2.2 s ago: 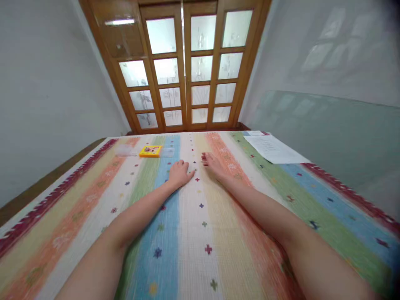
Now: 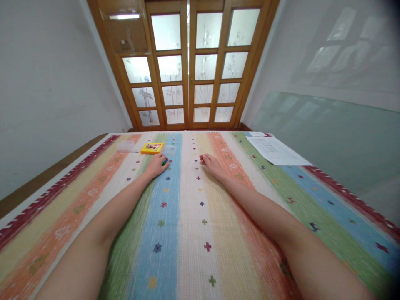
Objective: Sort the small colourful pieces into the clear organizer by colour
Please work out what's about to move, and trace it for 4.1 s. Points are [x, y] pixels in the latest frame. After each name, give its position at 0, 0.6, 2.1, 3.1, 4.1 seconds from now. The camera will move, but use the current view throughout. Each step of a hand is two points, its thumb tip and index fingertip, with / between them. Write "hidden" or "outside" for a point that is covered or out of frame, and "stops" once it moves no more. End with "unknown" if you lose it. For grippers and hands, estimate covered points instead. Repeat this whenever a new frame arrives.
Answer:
pile of small colourful pieces: [164, 163] [157, 163] [147, 164] [143, 163] [146, 165]
left hand: [169, 164]/[168, 162] [162, 164]/[161, 165] [153, 166]/[151, 160] [149, 164]/[148, 165] [149, 164]/[150, 165]

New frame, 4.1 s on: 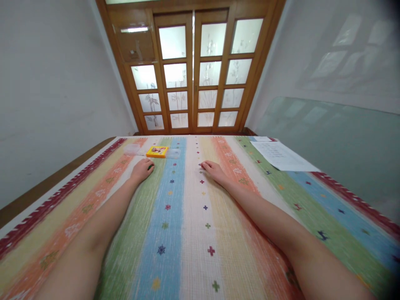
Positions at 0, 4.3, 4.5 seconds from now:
pile of small colourful pieces: [151, 167] [142, 169] [142, 169]

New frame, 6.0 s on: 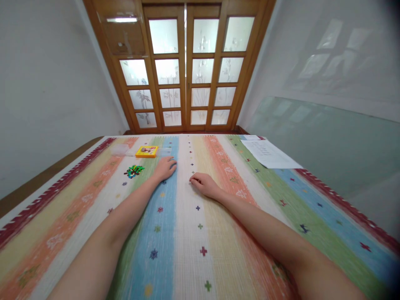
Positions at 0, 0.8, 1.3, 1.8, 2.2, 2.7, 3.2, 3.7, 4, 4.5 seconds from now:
left hand: [175, 167]/[176, 163] [184, 182]/[181, 170] [184, 182]/[182, 172] [187, 183]/[186, 172] [187, 184]/[186, 172] unknown
right hand: [192, 181]/[190, 183] [187, 184]/[186, 173] [188, 185]/[187, 173] [188, 183]/[187, 174] [190, 184]/[188, 174] [188, 189]/[188, 173] stops

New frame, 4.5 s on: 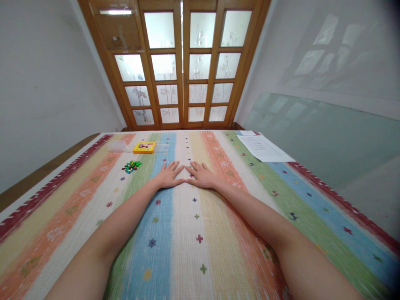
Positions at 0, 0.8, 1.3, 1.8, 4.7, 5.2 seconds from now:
yellow plastic box: [144, 148] [144, 148] [144, 148] [144, 148] [157, 146] [173, 146]
clear plastic box: [162, 148] [162, 148] [162, 148] [162, 148] [176, 147] [195, 147]
clear plastic box: [116, 146] [116, 146] [116, 146] [116, 146] [130, 144] [147, 146]
clear plastic box: [128, 148] [128, 148] [128, 148] [128, 148] [141, 146] [158, 147]

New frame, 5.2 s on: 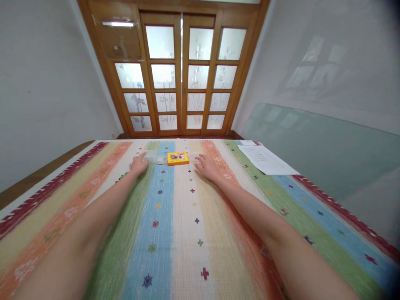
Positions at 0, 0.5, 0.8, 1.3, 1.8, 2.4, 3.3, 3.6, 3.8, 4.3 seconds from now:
yellow plastic box: [172, 157] [193, 158] [196, 160] stops
clear plastic box: [196, 158] [211, 157] [215, 159] [216, 159] [215, 160] [215, 160] [190, 170] [197, 175] [197, 175] [191, 168]
clear plastic box: [145, 156] [165, 158] [168, 159] [150, 158] stops
clear plastic box: [157, 158] [177, 160] [180, 161] stops
right hand: [197, 164]/[196, 159] [197, 167]/[199, 159] [201, 168]/[203, 161] [207, 165]/[207, 160] [214, 165]/[214, 158] [216, 164]/[218, 158] [194, 172]/[190, 168] [204, 161]/[201, 161] [204, 160]/[204, 157] [193, 172]/[190, 169]

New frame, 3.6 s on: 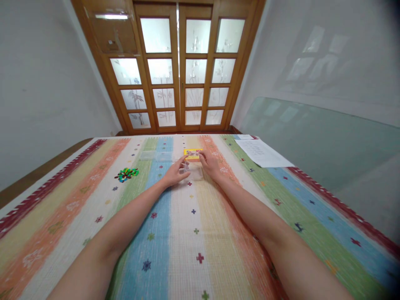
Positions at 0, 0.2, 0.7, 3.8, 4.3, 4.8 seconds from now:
clear plastic box: [194, 168] [194, 168] [187, 162] [214, 155] stops
left hand: [190, 174]/[189, 156] [190, 174]/[191, 157] [186, 164]/[182, 152] unknown
right hand: [200, 155]/[198, 155] [201, 155]/[200, 152] [190, 166]/[187, 163] [185, 156]/[183, 155] [178, 162]/[177, 157] unknown

